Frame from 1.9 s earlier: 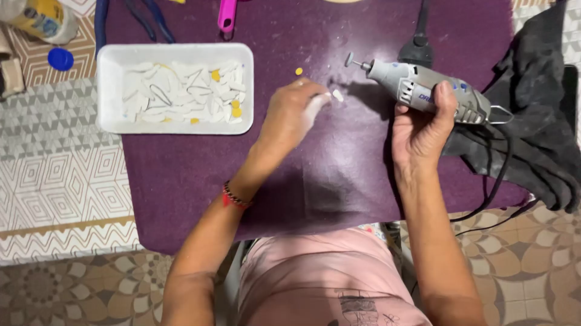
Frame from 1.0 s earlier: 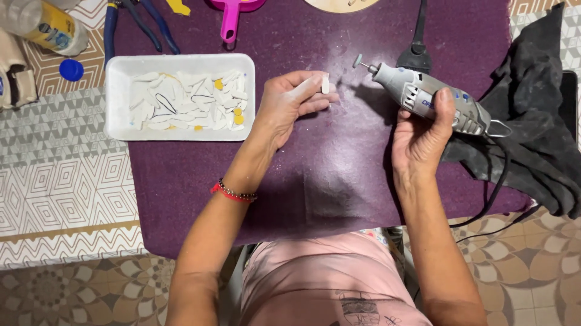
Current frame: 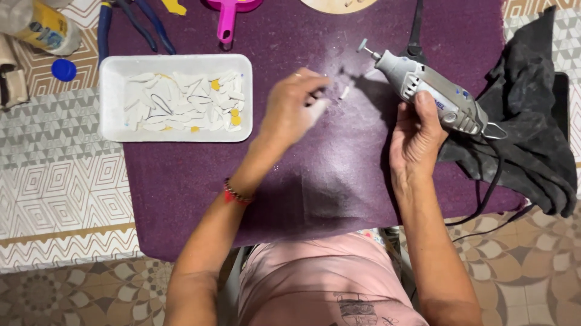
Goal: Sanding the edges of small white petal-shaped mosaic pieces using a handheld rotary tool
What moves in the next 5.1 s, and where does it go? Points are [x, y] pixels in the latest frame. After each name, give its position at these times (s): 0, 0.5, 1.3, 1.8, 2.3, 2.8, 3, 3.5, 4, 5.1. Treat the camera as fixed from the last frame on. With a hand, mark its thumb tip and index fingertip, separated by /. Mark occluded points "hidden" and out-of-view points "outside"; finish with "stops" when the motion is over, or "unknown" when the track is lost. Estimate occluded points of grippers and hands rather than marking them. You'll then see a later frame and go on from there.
grey rotary tool: [430, 92] [439, 101] [494, 114] [429, 98] [402, 104] stops
small white petal-shaped mosaic piece: [344, 92] [337, 85] [376, 77] [319, 79] [311, 92] [311, 92] [310, 90] [307, 87] stops
left hand: [323, 103]/[331, 83] [337, 91]/[340, 78] [379, 97]/[377, 85] [320, 82]/[317, 71] [311, 93]/[305, 79] [310, 94]/[305, 83] [310, 91]/[305, 81] [308, 89]/[302, 78] stops
right hand: [421, 91]/[428, 96] [474, 93]/[448, 92] [520, 112]/[512, 102] [446, 99]/[442, 89] [406, 102]/[401, 102] [395, 102]/[391, 102] [395, 103]/[391, 103] [397, 105]/[392, 102] stops

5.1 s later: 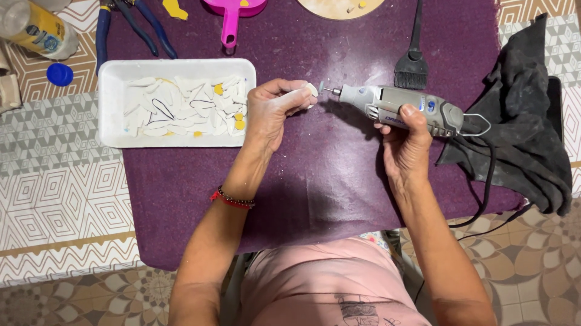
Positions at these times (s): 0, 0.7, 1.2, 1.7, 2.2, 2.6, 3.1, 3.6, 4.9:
small white petal-shaped mosaic piece: [312, 90] [317, 97] [319, 99] [319, 100] [321, 102] [313, 92] [316, 89] stops
left hand: [311, 93]/[305, 83] [316, 98]/[311, 89] [316, 101]/[301, 76] [316, 101]/[293, 73] [319, 103]/[295, 75] [315, 94]/[309, 82] [317, 96]/[301, 66] [316, 96]/[288, 65] [316, 97]/[292, 69]
right hand: [402, 109]/[395, 104] [402, 109]/[395, 105] [403, 106]/[397, 103] [402, 107]/[398, 103] [400, 108]/[396, 104] [419, 99]/[414, 98] [407, 102]/[405, 103] [401, 104]/[398, 103] [402, 103]/[400, 102]

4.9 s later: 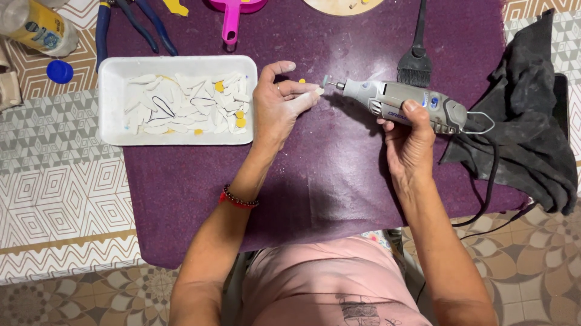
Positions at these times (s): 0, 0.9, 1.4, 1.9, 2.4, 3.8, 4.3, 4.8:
left hand: [317, 95]/[294, 67] [319, 97]/[296, 69] [318, 98]/[296, 70] [317, 99]/[296, 70] [317, 98]/[296, 70] [315, 93]/[294, 74] stops

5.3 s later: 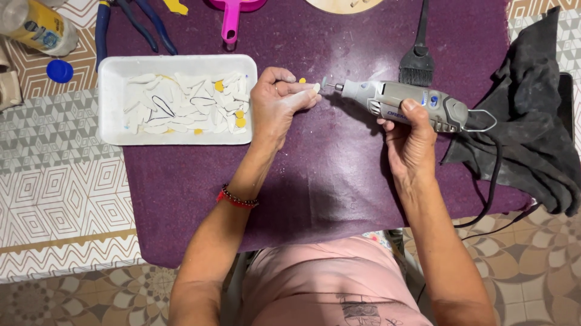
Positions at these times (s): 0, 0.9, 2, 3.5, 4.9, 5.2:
grey rotary tool: [406, 104] [421, 105] [408, 117] [405, 110] stops
left hand: [315, 94]/[294, 79] [319, 89]/[313, 76] [311, 90]/[297, 63] [314, 90]/[311, 89] stops
right hand: [405, 102]/[404, 101] [426, 101]/[423, 104] [398, 129]/[394, 130] [399, 113]/[399, 113] [397, 110]/[394, 114] [398, 106]/[396, 109]

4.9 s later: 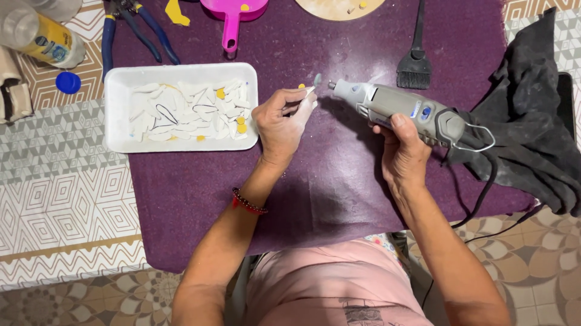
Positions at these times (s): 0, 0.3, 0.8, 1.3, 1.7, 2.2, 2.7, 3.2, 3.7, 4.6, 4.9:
left hand: [313, 96]/[306, 94] [312, 95]/[305, 93] [311, 94]/[305, 78] [309, 97]/[292, 83] [307, 97]/[293, 82] [308, 97]/[297, 83] [308, 98]/[297, 84] [308, 98]/[297, 84] [307, 95]/[294, 85] [308, 96]/[292, 84] [314, 98]/[313, 84]

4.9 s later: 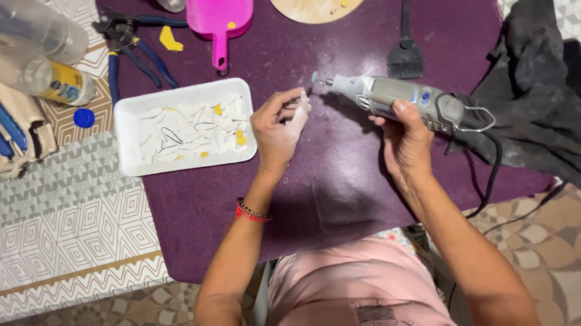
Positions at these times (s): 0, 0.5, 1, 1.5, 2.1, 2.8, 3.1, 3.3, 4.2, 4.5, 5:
small white petal-shaped mosaic piece: [303, 94] [299, 93] [298, 95] [295, 97] [304, 94] [302, 97] [304, 99] [303, 104] stops
left hand: [304, 104]/[301, 91] [302, 100]/[296, 89] [296, 100]/[275, 76] [294, 98]/[272, 74] [308, 101]/[302, 90] [303, 102]/[301, 94] [299, 106]/[302, 96] [298, 107]/[300, 99] [294, 109]/[297, 104] stops
right hand: [393, 103]/[392, 104] [397, 102]/[395, 102] [387, 106]/[399, 96] [384, 113]/[387, 112] [400, 97]/[398, 100] [403, 103]/[398, 102] [408, 108]/[398, 102] [405, 111]/[392, 104] [400, 115]/[388, 107] [399, 115]/[387, 107] [402, 111]/[388, 103]

